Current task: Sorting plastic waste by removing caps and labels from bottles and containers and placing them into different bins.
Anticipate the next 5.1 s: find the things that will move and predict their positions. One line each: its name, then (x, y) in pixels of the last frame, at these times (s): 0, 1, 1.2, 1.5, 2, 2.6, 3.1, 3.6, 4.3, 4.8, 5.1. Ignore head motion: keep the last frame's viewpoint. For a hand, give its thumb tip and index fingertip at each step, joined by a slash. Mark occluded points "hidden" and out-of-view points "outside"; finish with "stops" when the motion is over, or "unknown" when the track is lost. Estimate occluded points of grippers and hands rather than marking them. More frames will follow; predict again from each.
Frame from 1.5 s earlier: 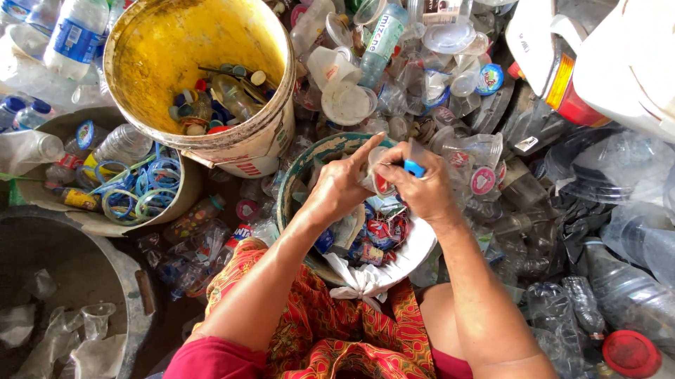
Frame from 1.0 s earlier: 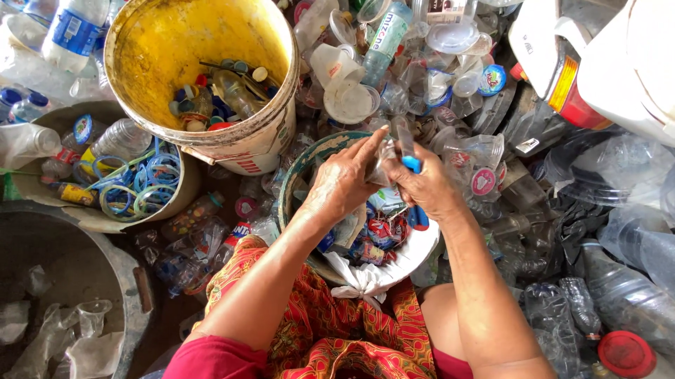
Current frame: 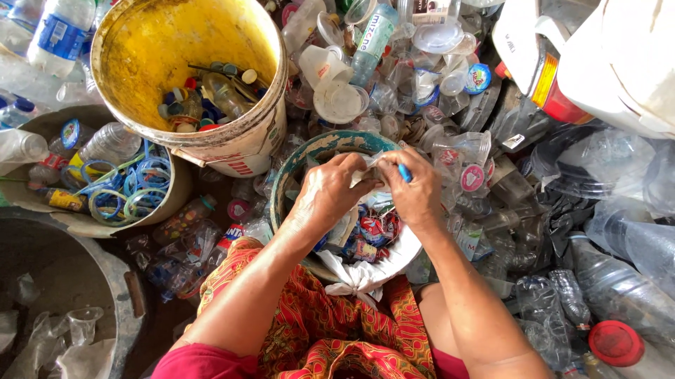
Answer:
blue utility knife: (405, 174) (404, 175) (416, 161) (426, 159) (381, 164) (388, 175) (381, 172) (376, 177) (385, 167) (72, 282) (7, 336)
small clear plastic cup: (372, 171) (369, 198) (375, 194) (380, 198) (357, 194) (340, 172) (342, 173) (346, 179) (350, 175) (64, 301) (97, 332)
red and white film lid: hidden hidden (394, 169) (401, 168) (384, 161) (367, 154) (367, 162) hidden hidden hidden hidden
left hand: (374, 184)/(363, 171) (370, 187)/(373, 188) (370, 189)/(373, 192) (367, 203)/(368, 202) (365, 219)/(355, 216) (354, 200)/(354, 186) (355, 191)/(348, 194) (353, 198)/(351, 199) (346, 193)/(349, 193) (39, 351)/(2, 339) (83, 364)/(88, 361)
right hand: (380, 160)/(378, 163) (375, 160)/(381, 171) (389, 150)/(394, 160) (403, 147)/(405, 153) (372, 167)/(376, 169) (374, 178)/(389, 185) (361, 178)/(371, 165) (369, 192)/(371, 172) (363, 168)/(360, 157) (53, 296)/(39, 287) (4, 369)/outside

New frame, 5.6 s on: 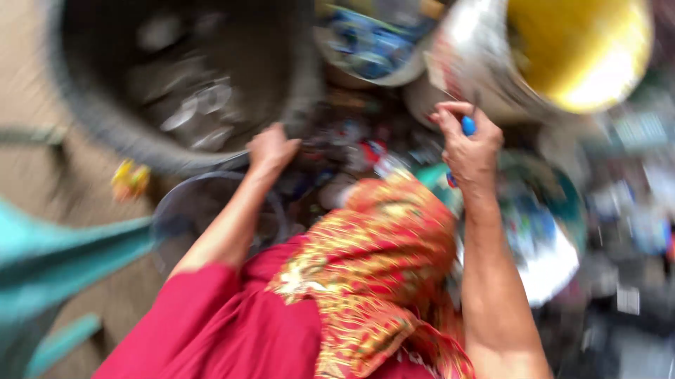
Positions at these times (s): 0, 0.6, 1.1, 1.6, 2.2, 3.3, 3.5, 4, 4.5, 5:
blue utility knife: (467, 125) (632, 254) (666, 201) outside outside (600, 243) (579, 215) (593, 222) (607, 228) (623, 235)
translucent plastic cup: outside outside outside outside outside (641, 219) (593, 165) (587, 149) (591, 158) (658, 226)
green and orange film lid: hidden hidden hidden (648, 203) outside (587, 203) (558, 159) (552, 170) (553, 178) (613, 208)
left hand: (295, 144)/(286, 138) (471, 343)/(468, 350) (429, 316)/(424, 318) (477, 343)/(468, 339) outside (618, 196)/(611, 183) (573, 147)/(567, 130) (560, 160)/(564, 149) (556, 171)/(563, 163) (597, 254)/(630, 176)
right hand: (439, 117)/(444, 108) (614, 246)/(614, 242) (661, 194)/outside outside outside (578, 223)/(596, 226) (586, 189)/(579, 192) (578, 188)/(594, 162) (557, 201)/(557, 182) (619, 214)/(629, 203)

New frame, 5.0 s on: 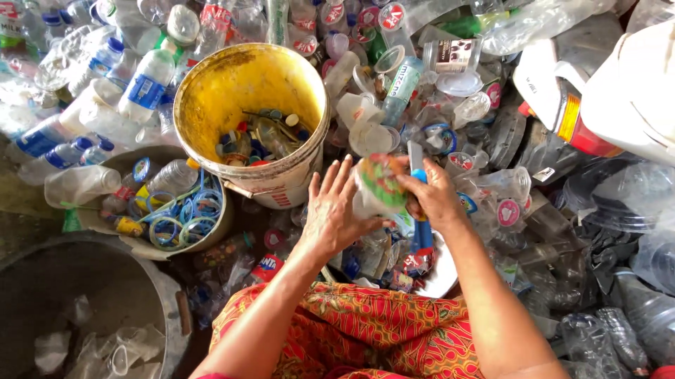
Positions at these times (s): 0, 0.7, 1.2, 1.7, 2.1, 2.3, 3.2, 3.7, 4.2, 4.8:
blue utility knife: (420, 184) (411, 178) (409, 182) (391, 200) (388, 203) (410, 201) (437, 188) (425, 191) (411, 195) (408, 190)
translucent plastic cup: (378, 189) (369, 186) (378, 191) (371, 206) (371, 193) (364, 186) (370, 213) (378, 208) (358, 184) (363, 204)
green and orange film lid: (384, 180) (340, 179) (348, 186) (333, 200) (314, 190) (307, 201) (400, 190) (389, 207) (374, 231) (374, 231)
left hand: (393, 225)/(362, 160) (382, 209)/(363, 155) (386, 210)/(370, 159) (393, 229)/(379, 193) (378, 212)/(366, 165) (374, 207)/(359, 170) (374, 227)/(371, 210) (382, 235)/(370, 194) (368, 209)/(350, 165) (361, 189)/(352, 178)
right hand: (400, 176)/(402, 161) (384, 173)/(394, 174) (382, 176)/(388, 178) (373, 191)/(361, 190) (380, 200)/(372, 202) (386, 205)/(387, 202) (421, 172)/(419, 163) (384, 205)/(381, 198) (387, 181)/(384, 187) (381, 189)/(396, 189)

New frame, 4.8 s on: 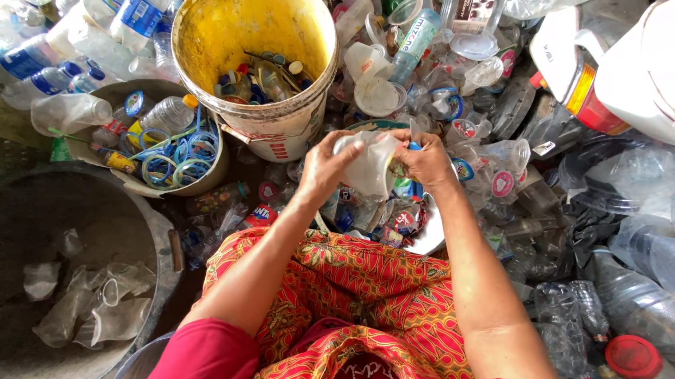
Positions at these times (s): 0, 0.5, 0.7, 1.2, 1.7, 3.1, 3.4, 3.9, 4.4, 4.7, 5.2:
blue utility knife: (416, 153) (426, 151) (412, 155) (441, 137) hidden hidden hidden hidden (441, 198) (429, 187) (431, 184)
translucent plastic cup: (367, 162) (386, 147) (380, 149) (355, 140) (364, 164) (354, 181) (358, 179) (356, 162) (359, 164) (367, 179) (367, 182)
left hand: (367, 145)/(357, 134) (367, 154)/(356, 120) (378, 181)/(383, 151) (369, 160)/(361, 162) (358, 154)/(353, 159) (356, 158)/(356, 159) (352, 157)/(354, 158) (360, 156)/(357, 153) (362, 155)/(357, 158) (363, 170)/(362, 172) (371, 167)/(369, 167)
right hand: (387, 149)/(402, 150) (402, 142)/(406, 133) (390, 150)/(396, 142) (431, 131)/(426, 123) (386, 164)/(378, 129) (387, 171)/(369, 141) (379, 168)/(368, 146) (394, 163)/(385, 159) (397, 164)/(389, 164) (388, 161)/(386, 161) (390, 163)/(388, 161)

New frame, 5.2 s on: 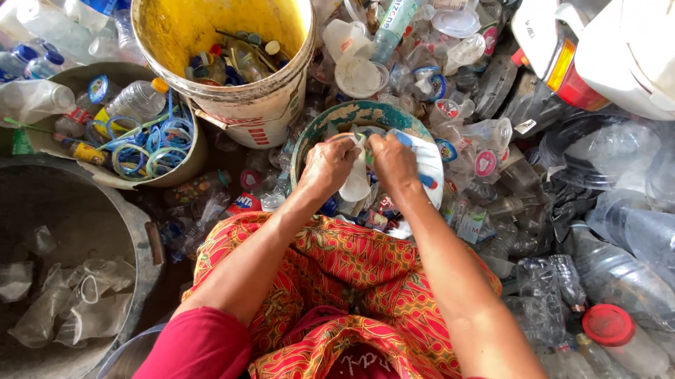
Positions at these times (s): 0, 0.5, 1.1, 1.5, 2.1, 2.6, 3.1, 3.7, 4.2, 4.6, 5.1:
blue utility knife: (418, 168) (427, 145) (427, 145) (410, 148) (432, 123) (430, 141) (395, 134) (387, 128) (372, 131) (373, 141) (365, 137)
translucent plastic cup: (353, 168) (358, 176) (376, 191) (359, 161) (375, 159) (353, 148) (355, 159) (362, 143) (353, 134) (350, 143) (365, 128)
left hand: (356, 152)/(355, 153) (353, 163)/(354, 170) (365, 161)/(368, 166) (378, 167)/(360, 135) (372, 145)/(364, 148) (358, 129)/(354, 129) (362, 142)/(359, 146) (365, 134)/(361, 115) (366, 134)/(356, 109) (365, 127)/(352, 113) (367, 139)/(364, 111)
right hand: (376, 148)/(374, 146) (381, 126)/(384, 141) (404, 155)/(398, 140) (383, 149)/(382, 145) (406, 115)/(407, 118) (449, 105)/(405, 122) (399, 151)/(381, 112) (385, 127)/(379, 101) (371, 130)/(370, 105) (366, 141)/(363, 108) (369, 145)/(359, 113)

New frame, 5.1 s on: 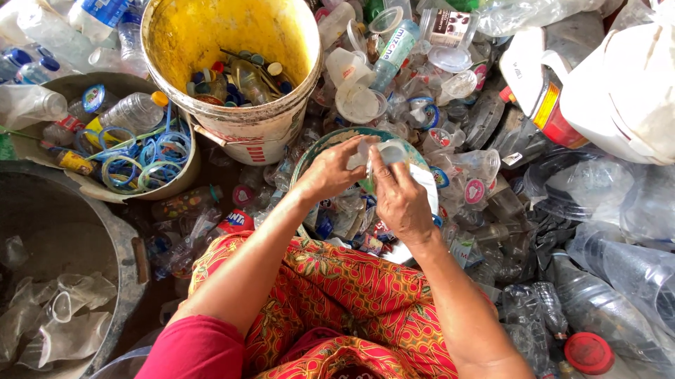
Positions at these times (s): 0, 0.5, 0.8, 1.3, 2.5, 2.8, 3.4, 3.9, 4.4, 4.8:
blue utility knife: (373, 168) (380, 170) (372, 164) (367, 168) (419, 181) (419, 169) (426, 175) (393, 178) (394, 174) (411, 199)
translucent plastic cup: (371, 158) (365, 174) (360, 183) (353, 185) (359, 182) (371, 181) (373, 181) (365, 169) (361, 169) (371, 184)
left hand: (374, 169)/(371, 141) (378, 165)/(362, 170) (368, 166)/(355, 168) (358, 164)/(346, 166) (368, 174)/(363, 152) (381, 172)/(371, 142) (367, 171)/(363, 169) (364, 170)/(362, 166) (363, 168)/(363, 166) (370, 168)/(373, 151)
right hand: (376, 176)/(369, 146) (379, 173)/(376, 144) (375, 171)/(372, 145) (366, 179)/(363, 151) (407, 188)/(401, 164) (390, 178)/(400, 167) (407, 156)/(411, 139) (395, 181)/(383, 154) (393, 175)/(382, 153) (405, 164)/(391, 148)

